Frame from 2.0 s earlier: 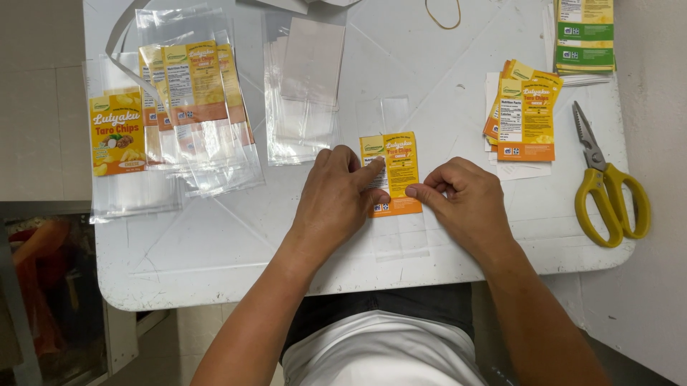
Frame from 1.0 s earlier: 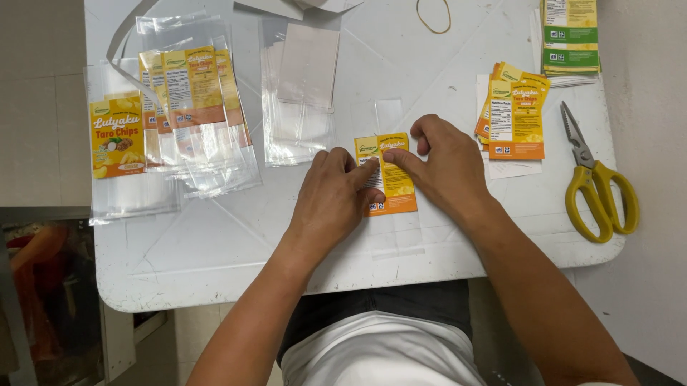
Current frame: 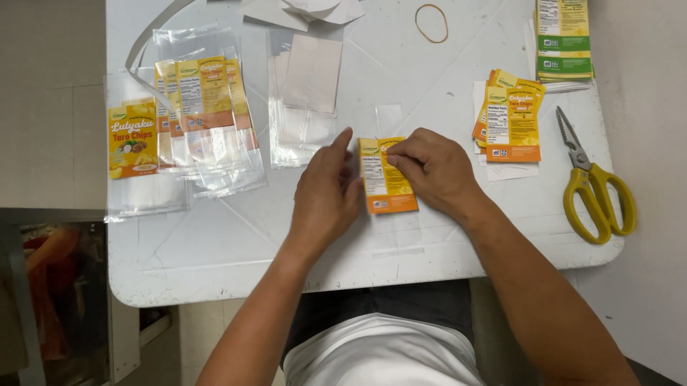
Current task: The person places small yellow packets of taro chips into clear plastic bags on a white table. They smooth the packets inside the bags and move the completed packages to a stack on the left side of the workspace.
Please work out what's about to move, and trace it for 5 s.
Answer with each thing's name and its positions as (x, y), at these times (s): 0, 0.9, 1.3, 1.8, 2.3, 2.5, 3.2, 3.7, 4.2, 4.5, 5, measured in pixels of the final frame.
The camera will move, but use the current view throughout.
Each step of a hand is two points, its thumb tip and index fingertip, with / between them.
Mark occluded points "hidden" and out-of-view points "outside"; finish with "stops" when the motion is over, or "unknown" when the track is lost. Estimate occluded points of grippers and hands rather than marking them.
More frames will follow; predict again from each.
yellow-orange taro chips label: (386, 175) (389, 146) (380, 173) (385, 185) (384, 190) (380, 192) (377, 176) (374, 163) (211, 107) (205, 106) (205, 106)
clear plastic bag with front label: (388, 182) (388, 182) (388, 182) (388, 182) (388, 182) (383, 195) (409, 189) (371, 165) (209, 113) stops
white label backing paper: hidden (389, 170) (287, 265) (283, 171) (345, 19) stops
left hand: (357, 184)/(347, 133) (377, 184)/(333, 120) (278, 276)/(246, 253) (283, 187)/(279, 192) (334, 48)/(316, 22) (348, 155)/(343, 135) (320, 224)/(318, 204) (372, 234)/(377, 204) (196, 139)/(190, 127) (275, 151)/(258, 118) (290, 152)/(298, 156)
right hand: (395, 155)/(389, 153) (401, 152)/(391, 150) (371, 207)/(377, 169) (363, 268)/(358, 228) (356, 283)/(361, 231) (353, 294)/(359, 232) (484, 208)/(466, 195) (432, 236)/(418, 201) (400, 246)/(399, 220) stops

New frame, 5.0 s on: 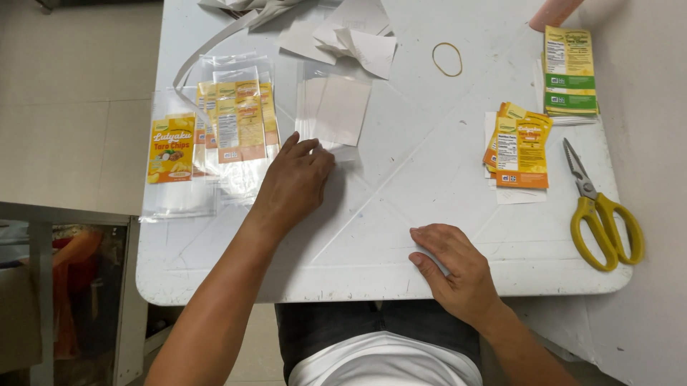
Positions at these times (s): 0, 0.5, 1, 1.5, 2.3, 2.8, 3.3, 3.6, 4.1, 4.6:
clear plastic bag with front label: (335, 123) (385, 183) (399, 202) (395, 191) stops
yellow-orange taro chips label: (522, 152) (522, 152) (533, 150) (423, 221) (403, 246) (405, 232) (405, 230) (405, 229) (409, 228) (423, 204)
left hand: (314, 167)/(322, 171) (394, 246)/(396, 248) (418, 273)/(414, 271) (420, 231)/(404, 219) (425, 245)/(396, 251) (429, 243)/(395, 248) (430, 236)/(395, 247) (429, 234)/(395, 246) (431, 234)/(401, 248) (438, 238)/(438, 236)
right hand: (413, 256)/(413, 238) (502, 193)/(509, 180) (550, 167)/(558, 165) (451, 233)/(452, 230) (443, 247)/(459, 236) (443, 247)/(459, 238) (444, 243)/(458, 236) (442, 240)/(454, 235) (446, 239)/(460, 233) (458, 229)/(479, 216)

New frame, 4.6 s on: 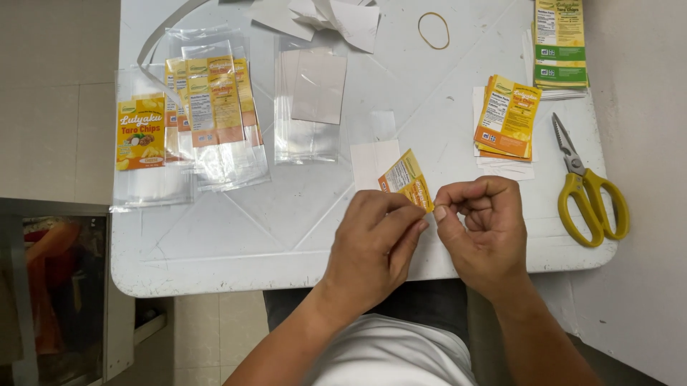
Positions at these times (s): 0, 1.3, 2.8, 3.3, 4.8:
yellow-orange taro chips label: (407, 183) (402, 225) (379, 178) stops
left hand: (422, 218)/(422, 216) (396, 213)/(372, 178) (372, 189)/(365, 178) (372, 193)/(364, 177) (370, 191)/(366, 165)
right hand: (443, 208)/(464, 194) (403, 230)/(389, 225) (401, 184)/(416, 189) (402, 184)/(415, 188) (387, 162)/(409, 156)

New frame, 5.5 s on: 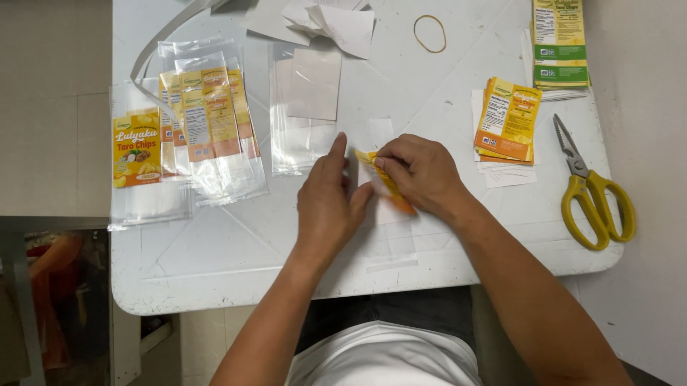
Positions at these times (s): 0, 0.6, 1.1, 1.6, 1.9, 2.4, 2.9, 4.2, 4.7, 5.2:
clear plastic bag with front label: (384, 204) (379, 194) (383, 211) (383, 215) (377, 218) (344, 214) (186, 110) (198, 112) stops
yellow-orange taro chips label: (384, 182) (374, 187) (379, 207) (383, 210) (377, 213) (333, 216) (176, 103) (196, 105) stops
white label backing paper: (376, 184) (346, 254) (295, 143) (350, 14) stops
clear plastic bag with front label: hidden hidden hidden hidden hidden hidden (298, 113) (384, 190) (392, 202) (390, 196)
yellow-orange taro chips label: (509, 119) (509, 119) (509, 119) (509, 119) (509, 119) (509, 119) (509, 119) (509, 119) (513, 122) (459, 177)
left hand: (367, 188)/(340, 138) (338, 283)/(311, 250) (277, 175)/(276, 162) outside (314, 145)/(315, 131) (334, 225)/(320, 214) (255, 148)/(240, 126) (389, 262)/(393, 260) (410, 275)/(403, 274) (416, 266)/(400, 232)
right hand: (381, 160)/(378, 158) (354, 210)/(376, 161) (355, 293)/(364, 232) (355, 306)/(365, 237) (356, 307)/(363, 241) (373, 328)/(370, 257) (391, 271)/(395, 238) (512, 145)/(550, 128) (524, 134)/(540, 130) (491, 187)/(497, 191)

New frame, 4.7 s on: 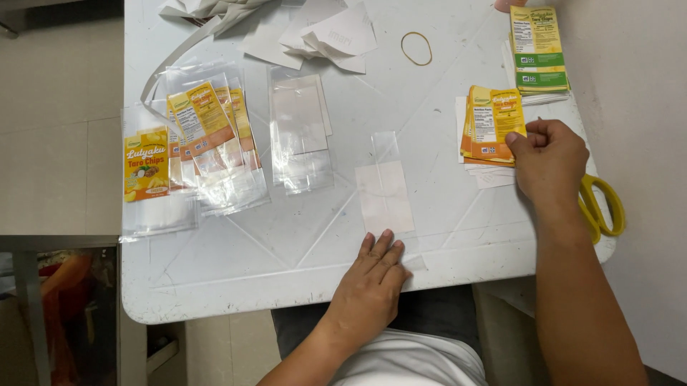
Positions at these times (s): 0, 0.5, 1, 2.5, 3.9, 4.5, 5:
yellow-orange taro chips label: (499, 125) (450, 177) (387, 240) (380, 231) stops
left hand: (408, 273)/(401, 273) (411, 262)/(394, 230) (402, 234)/(390, 239) (406, 239)/(376, 236) (406, 233)/(376, 232) stops
right hand: (511, 136)/(526, 132) (480, 186)/(486, 189) (399, 250)/(394, 234) (417, 240)/(429, 232) (418, 234)/(429, 226) stops

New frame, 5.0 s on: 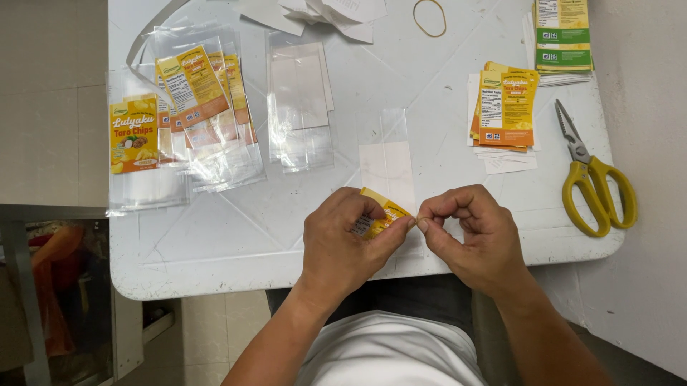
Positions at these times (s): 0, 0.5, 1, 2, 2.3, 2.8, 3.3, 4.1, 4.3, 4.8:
yellow-orange taro chips label: (381, 213) (383, 213) (385, 213) (385, 211) (387, 210) (385, 210) (387, 210) (392, 182) stops
left hand: (412, 222)/(380, 216) (411, 222)/(379, 218) (412, 223)/(381, 217) (412, 220)/(381, 216) (413, 220)/(384, 215) (415, 220)/(386, 214) (413, 220)/(383, 214) (415, 218)/(421, 217) (415, 216)/(419, 219) (411, 213)/(415, 222)
right hand: (424, 226)/(437, 214) (424, 223)/(436, 214) (425, 224)/(438, 213) (426, 223)/(439, 213) (429, 222)/(443, 213) (431, 223)/(447, 211) (426, 222)/(442, 211) (434, 215)/(452, 204) (432, 213)/(448, 206) (431, 212)/(442, 209)

